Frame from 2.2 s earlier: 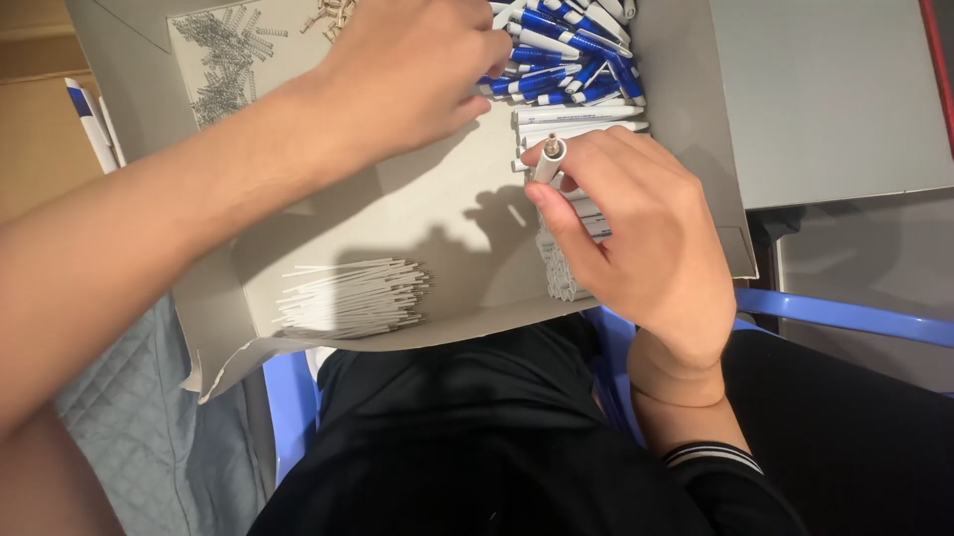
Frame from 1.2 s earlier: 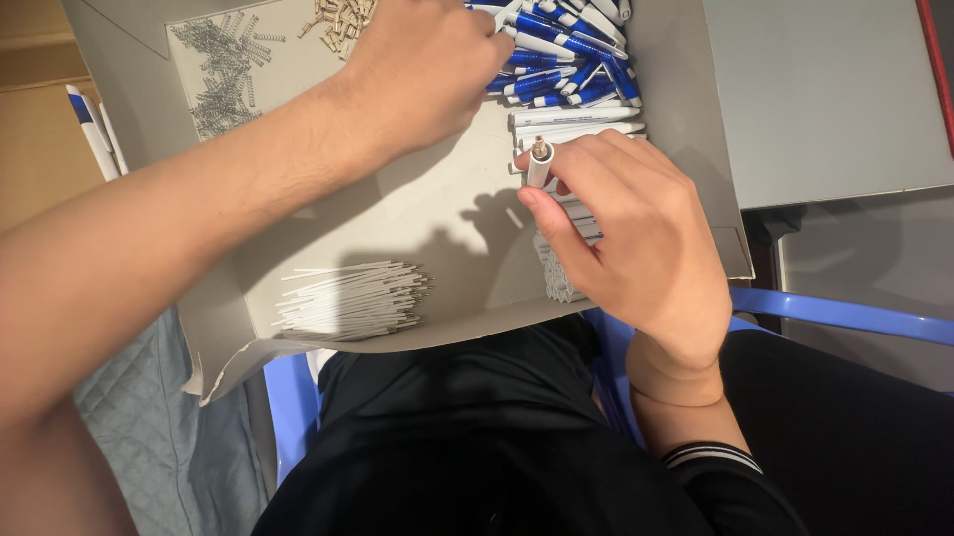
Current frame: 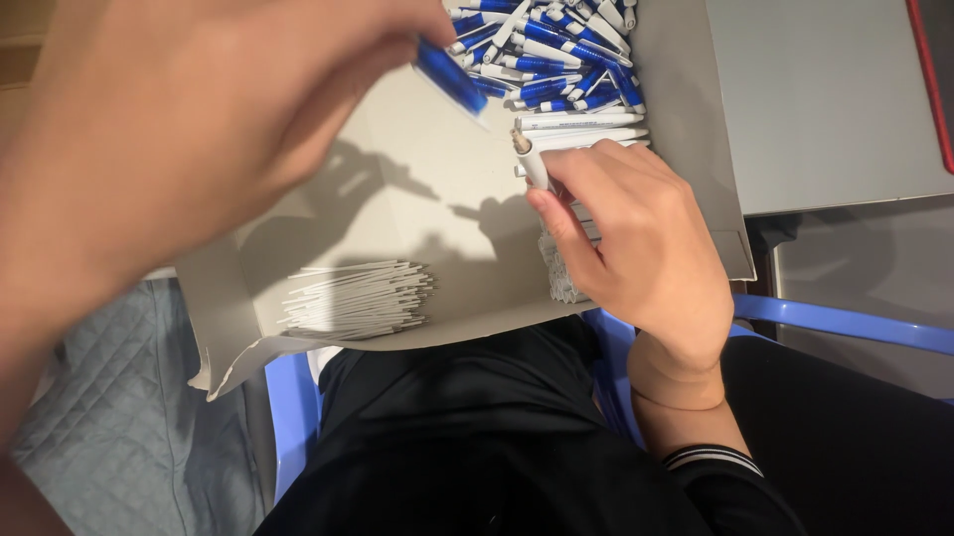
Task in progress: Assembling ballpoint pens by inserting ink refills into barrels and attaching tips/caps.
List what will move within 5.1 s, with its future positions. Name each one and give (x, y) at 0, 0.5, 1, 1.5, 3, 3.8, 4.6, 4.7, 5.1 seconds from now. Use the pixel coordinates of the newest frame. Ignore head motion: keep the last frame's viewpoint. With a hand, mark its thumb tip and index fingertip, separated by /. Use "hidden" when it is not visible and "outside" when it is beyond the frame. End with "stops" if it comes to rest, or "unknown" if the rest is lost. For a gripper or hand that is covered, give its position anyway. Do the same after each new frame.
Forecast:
white pen barrel: (532, 164) (529, 179) (521, 211) (508, 261) (496, 263) (490, 234) (488, 233) (490, 233) (499, 229)
blue pen cap with white clip: (447, 74) (477, 131) (422, 198) (413, 281) (443, 273) hidden (409, 245) (411, 247) (415, 255)
left hand: (414, 53)/(421, 36) (387, 58)/(448, 86) (391, 210)/(414, 172) (395, 307)/(404, 278) (444, 280)/(406, 299) (402, 260)/(421, 245) (428, 260)/(426, 238) (431, 262)/(428, 235) (431, 257)/(431, 230)
right hand: (543, 186)/(557, 203) (539, 193)/(544, 197) (541, 219)/(514, 191) (523, 262)/(506, 250) (501, 258)/(492, 250) (554, 245)/(536, 212) (575, 214)/(551, 215) (575, 213)/(552, 216) (562, 225)/(548, 208)

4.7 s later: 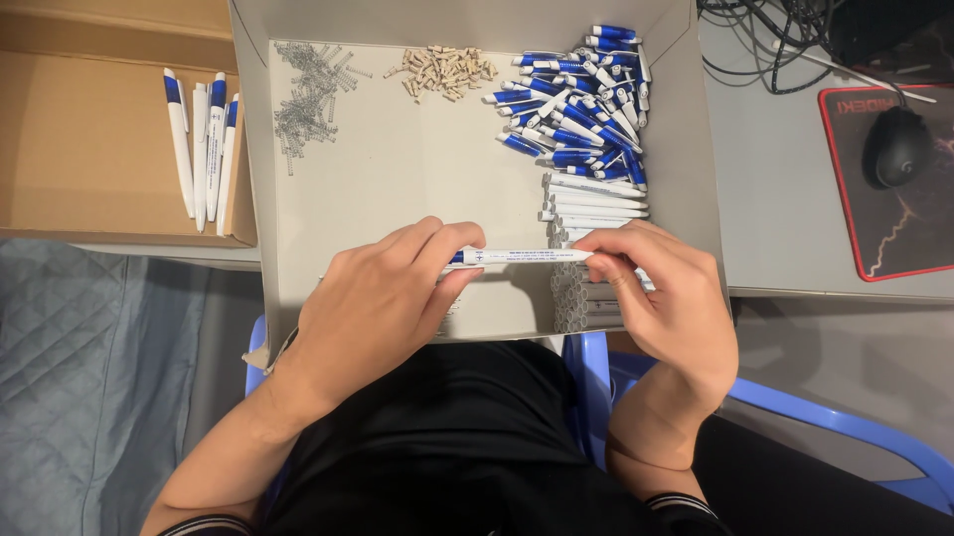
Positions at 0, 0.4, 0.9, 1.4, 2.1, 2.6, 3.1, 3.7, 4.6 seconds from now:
white pen barrel: (526, 256) (537, 253) (533, 266) (537, 267) (537, 270) stops
blue pen cap with white clip: (455, 258) (457, 265) (460, 275) (463, 276) (466, 278) hidden hidden hidden hidden
left hand: (472, 273)/(470, 251) (476, 267)/(475, 246) (486, 286)/(471, 267) (487, 284)/(478, 263) (486, 290)/(477, 268) (486, 285)/(477, 265) (492, 290)/(477, 267) (482, 280)/(472, 267) (488, 288)/(473, 271)
right hand: (600, 251)/(580, 251) (590, 258)/(580, 243) (593, 260)/(578, 255) (603, 259)/(587, 274) (601, 263)/(585, 267) (587, 267)/(582, 254) (592, 270)/(586, 278) (585, 273)/(578, 262) (582, 277)/(580, 260)

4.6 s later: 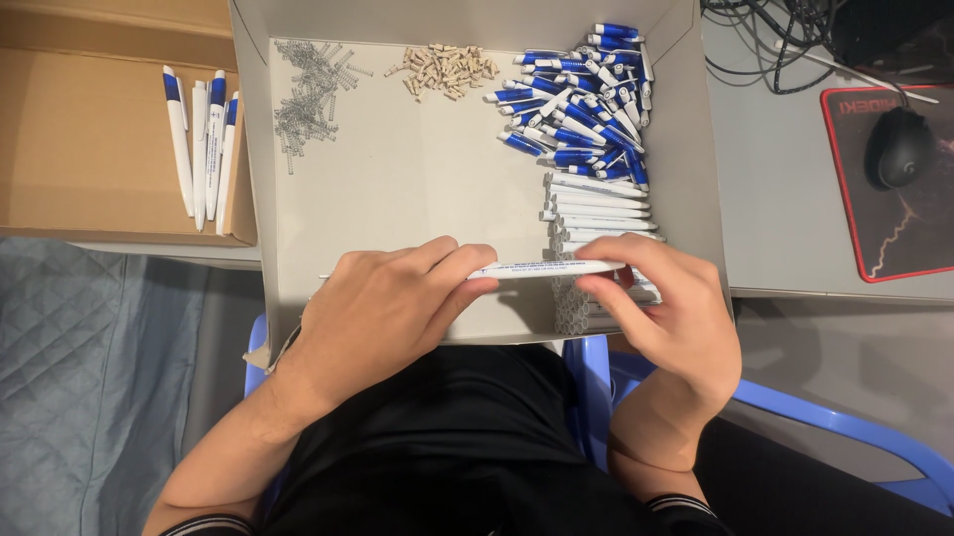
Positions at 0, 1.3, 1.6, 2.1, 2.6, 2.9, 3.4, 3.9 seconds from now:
white pen barrel: (547, 268) (543, 277) (537, 280) (543, 278) (538, 284) (541, 279) (537, 287) (536, 293)
right hand: (584, 277)/(582, 260) (582, 280)/(571, 277) (590, 277)/(585, 292) (580, 283)/(568, 274) (594, 281)/(590, 303) (576, 292)/(566, 267) (582, 294)/(573, 294) (589, 301)/(587, 305)

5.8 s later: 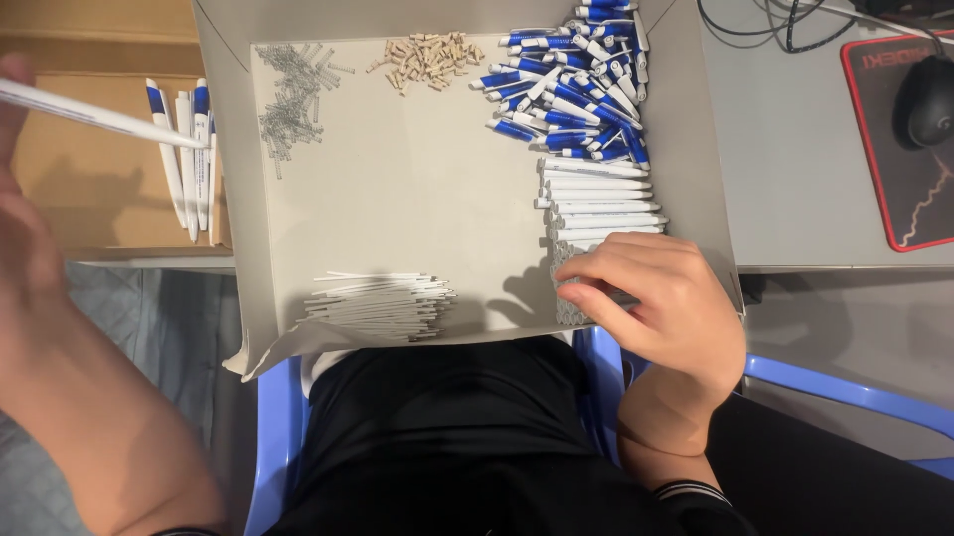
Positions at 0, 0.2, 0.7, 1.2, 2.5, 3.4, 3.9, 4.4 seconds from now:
white pen barrel: (207, 233) (162, 211) (76, 169) (141, 177) (210, 171) stops
blue pen cap with white clip: hidden hidden hidden (84, 35) hidden (182, 101) stops
thin white ink refill: hidden hidden hidden hidden hidden hidden (545, 259) (571, 273)
right hand: (563, 282)/(565, 289) (563, 281)/(565, 288) (564, 279)/(564, 288) (566, 281)/(566, 290) (568, 277)/(567, 286) (566, 279)/(573, 285) (561, 284)/(574, 287) (583, 267)/(561, 268)

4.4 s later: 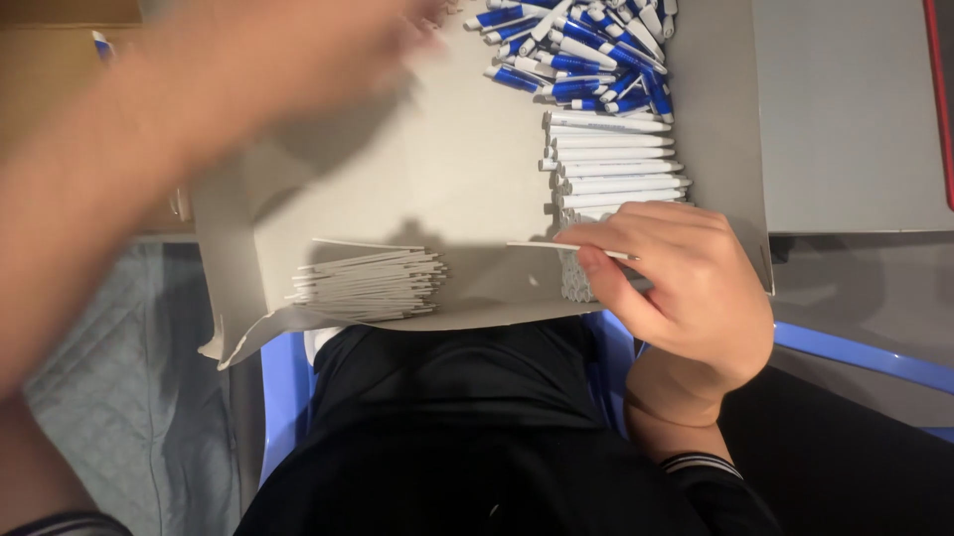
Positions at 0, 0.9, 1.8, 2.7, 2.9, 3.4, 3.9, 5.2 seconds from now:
thin white ink refill: (574, 247) (582, 251) (591, 256) (599, 248) (603, 240) (607, 242) (682, 232) (691, 221)
small metal spring: hidden hidden hidden hidden (622, 216) (620, 229) hidden (653, 188)
right hand: (588, 242)/(564, 241) (591, 240)/(582, 242) (591, 243)/(599, 256) (588, 248)/(608, 263) (593, 245)/(625, 276) (598, 243)/(627, 274) (639, 206)/(661, 201) (665, 193)/(687, 209)

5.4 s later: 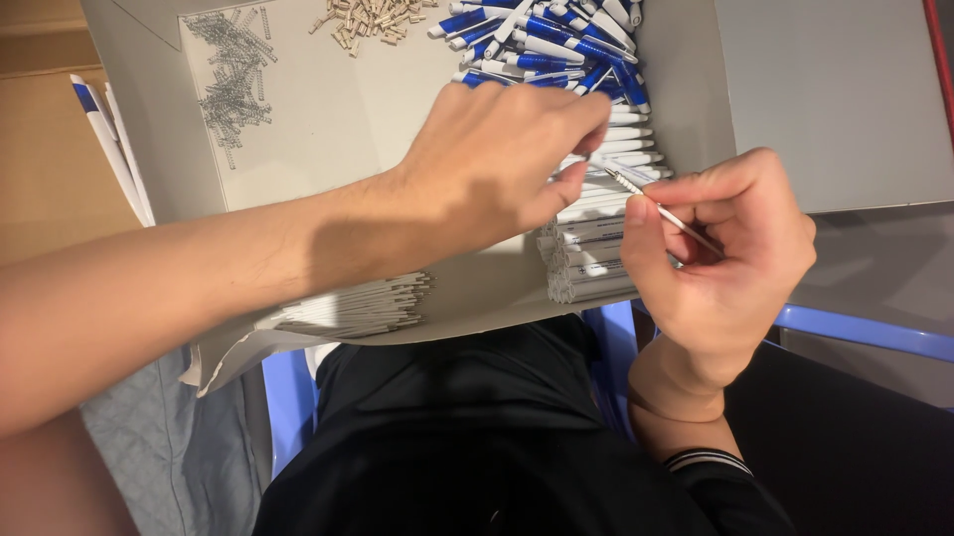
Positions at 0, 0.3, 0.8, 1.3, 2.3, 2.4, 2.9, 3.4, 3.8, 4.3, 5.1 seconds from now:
thin white ink refill: (665, 213) (668, 215) (669, 216) (614, 221) hidden hidden hidden hidden hidden hidden hidden
small metal spring: (625, 182) (629, 181) (629, 188) (565, 206) hidden hidden hidden hidden hidden hidden hidden
white pen barrel: (599, 165) (639, 163) (550, 93) (526, 193) (529, 214) (547, 209) (568, 212) (586, 215) stops
left hand: (566, 165)/(568, 152) (603, 155)/(617, 138) (562, 125)/(583, 99) (542, 199)/(535, 184) (538, 217)/(571, 183) (543, 212)/(585, 179) (593, 212)/(611, 194) (343, 33)/(342, 28) (339, 50)/(353, 49) (328, 53)/(350, 58) (292, 63)/(317, 70)
right hand: (635, 186)/(663, 201) (638, 189)/(668, 204) (637, 197)/(666, 207) (589, 206)/(593, 218) (576, 216)/(597, 183) (575, 223)/(627, 160) (588, 217)/(574, 205) (559, 224)/(566, 230) (558, 223)/(569, 232) (557, 219)/(583, 240) (558, 220)/(559, 215)

